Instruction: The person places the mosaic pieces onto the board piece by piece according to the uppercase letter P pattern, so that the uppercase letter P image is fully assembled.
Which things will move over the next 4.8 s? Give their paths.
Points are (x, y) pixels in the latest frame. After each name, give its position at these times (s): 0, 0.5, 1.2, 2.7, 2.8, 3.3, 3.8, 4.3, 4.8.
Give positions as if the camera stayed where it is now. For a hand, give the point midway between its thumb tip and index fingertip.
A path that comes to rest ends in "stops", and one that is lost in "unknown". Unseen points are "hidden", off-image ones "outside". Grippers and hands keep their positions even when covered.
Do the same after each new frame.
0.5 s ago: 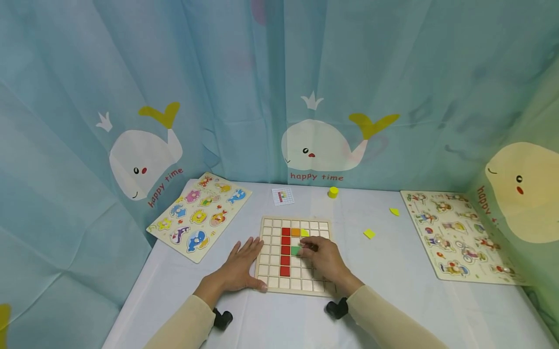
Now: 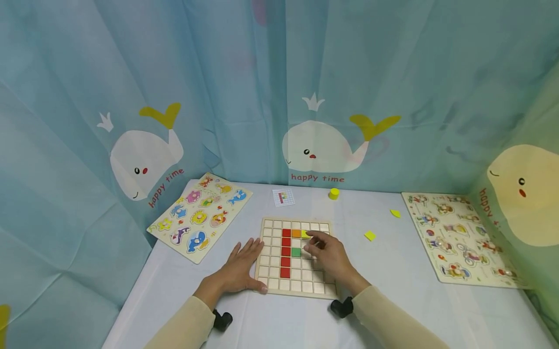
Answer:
yellow quarter-circle tile: (396, 213) (396, 213) (395, 214) (382, 220) (383, 220) (384, 219) (386, 221) (375, 222) (349, 229)
right hand: (316, 240) (349, 226) (405, 210) (395, 221) (396, 221) (397, 221) (399, 222) (387, 222) (361, 229)

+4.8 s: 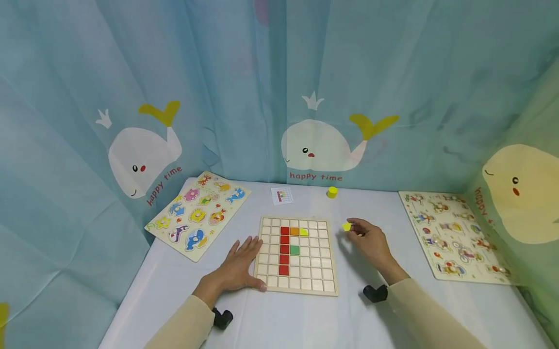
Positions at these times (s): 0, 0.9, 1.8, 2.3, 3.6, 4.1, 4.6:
yellow quarter-circle tile: (347, 227) (307, 247) (305, 250) stops
right hand: (359, 227) (318, 249) (316, 251) (319, 248) (379, 238) stops

